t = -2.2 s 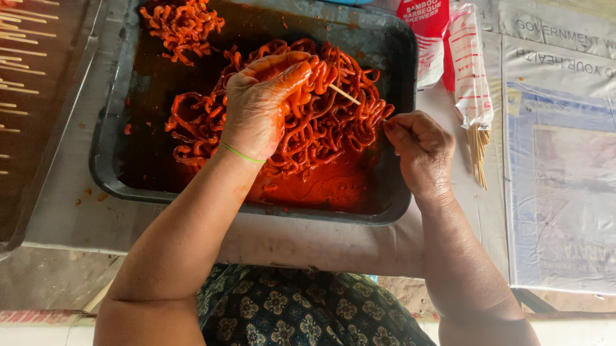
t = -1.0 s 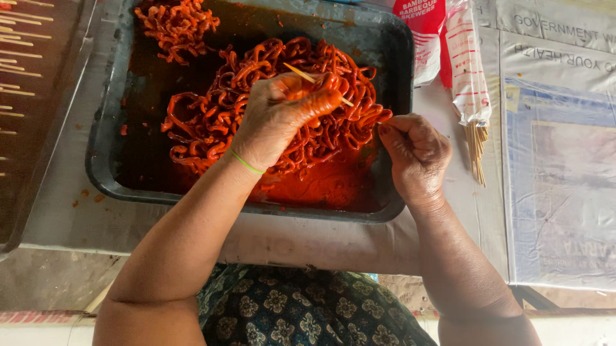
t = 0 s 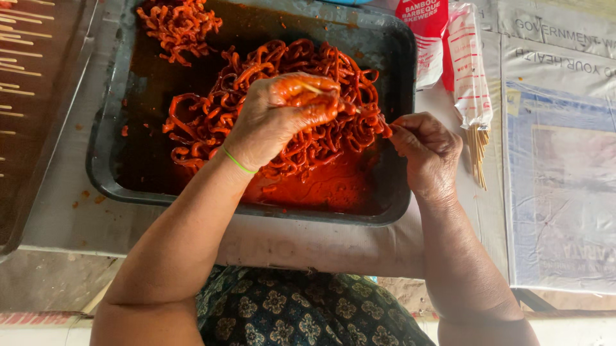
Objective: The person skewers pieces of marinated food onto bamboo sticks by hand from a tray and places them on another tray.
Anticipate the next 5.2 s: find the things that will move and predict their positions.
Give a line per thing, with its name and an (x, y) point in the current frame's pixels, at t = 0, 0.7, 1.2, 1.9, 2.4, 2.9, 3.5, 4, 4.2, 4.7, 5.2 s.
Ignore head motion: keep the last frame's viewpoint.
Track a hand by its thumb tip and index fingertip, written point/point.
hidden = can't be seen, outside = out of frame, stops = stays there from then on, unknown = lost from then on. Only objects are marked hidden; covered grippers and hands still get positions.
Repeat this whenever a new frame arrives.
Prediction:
bamboo skewer with marinated intestine: (352, 108) (356, 105) (359, 107) (358, 102) (354, 104) (367, 101) (364, 104) (363, 106) (364, 105) (359, 105) (358, 104)
left hand: (326, 104)/(334, 91) (305, 84)/(313, 80) (290, 74)/(297, 70) (296, 77)/(299, 66) (319, 91)/(324, 89) (308, 92)/(314, 91) (301, 87)/(306, 80) (297, 84)/(303, 77) (297, 85)/(302, 77) (299, 78)/(305, 71) (305, 78)/(308, 70)
right hand: (395, 127)/(395, 128) (401, 127)/(402, 126) (402, 128)/(408, 124) (400, 126)/(404, 122) (397, 127)/(399, 125) (411, 123)/(415, 122) (412, 126)/(417, 122) (410, 123)/(418, 121) (410, 124)/(417, 121) (405, 125)/(410, 120) (402, 127)/(406, 123)

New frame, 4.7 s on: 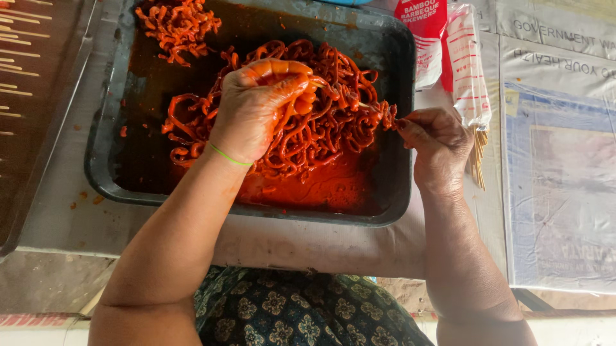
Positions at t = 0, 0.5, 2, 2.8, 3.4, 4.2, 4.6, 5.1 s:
left hand: (299, 77)/(304, 70) (304, 77)/(308, 69) (314, 89)/(320, 82) (290, 69)/(296, 63) (307, 77)/(311, 71) (293, 70)/(300, 67) (287, 69)/(292, 62) (298, 75)/(302, 69)
right hand: (405, 124)/(410, 120) (402, 126)/(405, 123) (397, 126)/(396, 124) (399, 128)/(404, 123) (388, 129)/(394, 127) (401, 125)/(402, 121) (398, 126)/(402, 122) (388, 127)/(393, 124)

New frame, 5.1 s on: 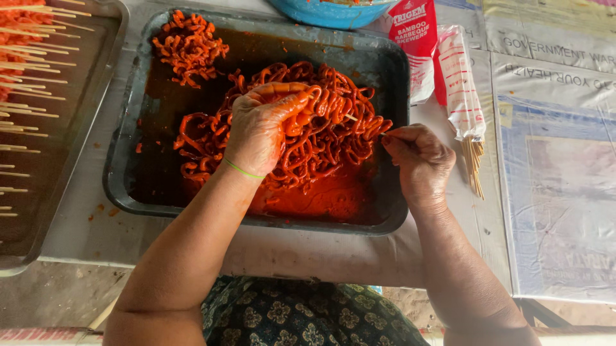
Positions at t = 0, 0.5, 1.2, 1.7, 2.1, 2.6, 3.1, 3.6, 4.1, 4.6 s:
right hand: (387, 140)/(392, 137) (389, 137)/(389, 136) (399, 137)/(399, 135) (395, 139)/(397, 135) (383, 141)/(386, 140) (397, 136)/(399, 134) (396, 138)/(403, 134) (400, 136)/(409, 133) (393, 137)/(397, 135) (391, 135)/(390, 134)

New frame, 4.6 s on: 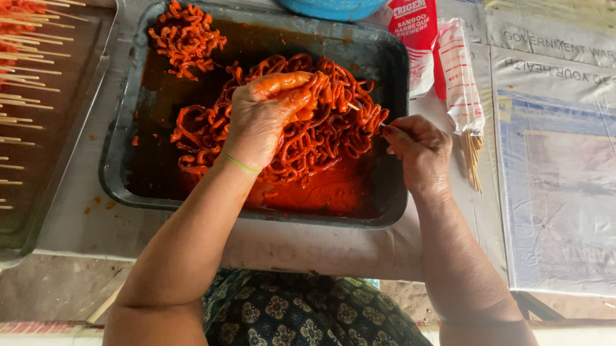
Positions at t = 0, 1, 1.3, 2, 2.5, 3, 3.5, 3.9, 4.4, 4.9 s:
bamboo skewer with marinated intestine: (352, 106) (351, 103) (352, 105) (356, 105) (352, 110) (350, 109) (344, 117) (352, 112) (348, 117) (344, 121)
red marinated intestine strand: (331, 92) (326, 86) (332, 85) (333, 91) (325, 102) (325, 100) (320, 112) (328, 106) (327, 109) (324, 116)
left hand: (303, 90)/(308, 75) (314, 109)/(326, 105) (235, 75)/(228, 62) (294, 92)/(300, 82) (284, 84)/(290, 78) (285, 81)/(291, 76) (304, 105)/(304, 85) (285, 96)/(288, 80) (311, 111)/(311, 91) (311, 114)/(305, 106)
right hand: (390, 129)/(389, 129) (382, 135)/(382, 136) (386, 134)/(386, 134) (395, 131)/(396, 127) (395, 132)/(405, 125) (394, 131)/(400, 125) (388, 134)/(395, 128) (395, 131)/(403, 124) (392, 133)/(393, 127) (391, 133)/(393, 128)

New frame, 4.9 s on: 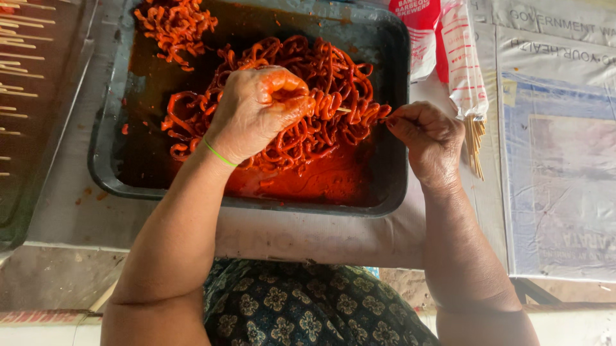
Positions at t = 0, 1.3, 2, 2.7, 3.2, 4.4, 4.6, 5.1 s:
bamboo skewer with marinated intestine: (343, 110) (354, 111) (354, 99) (341, 97) (349, 94) (353, 95) (349, 94) (344, 99)
red marinated intestine strand: (322, 104) (330, 106) (331, 90) (320, 82) (329, 79) (331, 84) (327, 81) (326, 88)
left hand: (308, 102)/(302, 93) (296, 88)/(302, 84) (284, 74)/(288, 67) (284, 62)/(291, 55) (302, 78)/(313, 76) (283, 68)/(286, 60) (290, 69)/(294, 60) (306, 79)/(308, 72)
right hand: (392, 122)/(394, 117) (403, 122)/(402, 115) (400, 118)/(398, 115) (382, 124)/(381, 123) (393, 119)/(392, 117) (397, 119)/(404, 116) (396, 120)/(400, 116) (383, 121)/(386, 119)

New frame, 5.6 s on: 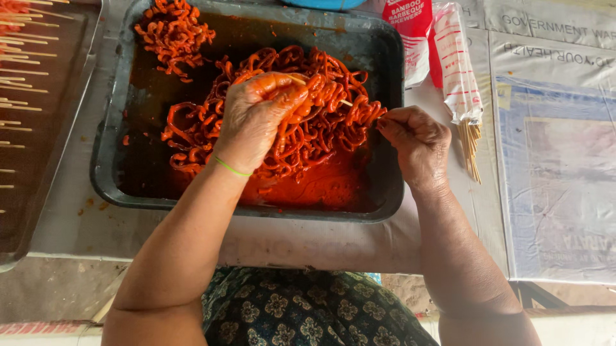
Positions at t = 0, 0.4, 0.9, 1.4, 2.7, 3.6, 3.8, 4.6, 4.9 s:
bamboo skewer with marinated intestine: (345, 102) (357, 93) (353, 101) (348, 102) (355, 93) (347, 101) (341, 100) (355, 96) (350, 101)
red marinated intestine strand: (322, 91) (330, 81) (327, 92) (325, 91) (328, 82) (320, 88) (317, 86) (325, 85) (322, 92)
left hand: (299, 91)/(305, 83) (291, 88)/(298, 82) (279, 78)/(283, 70) (291, 83)/(293, 76) (285, 82)/(291, 77) (283, 79)/(286, 68) (287, 81)/(291, 70) (280, 78)/(287, 71) (277, 75)/(283, 66)
right hand: (382, 123)/(383, 120) (400, 118)/(396, 114) (392, 121)/(397, 116) (390, 124)/(392, 118) (398, 117)/(398, 114) (393, 121)/(394, 118) (386, 121)/(389, 119) (399, 120)/(400, 114) (393, 122)/(399, 115)

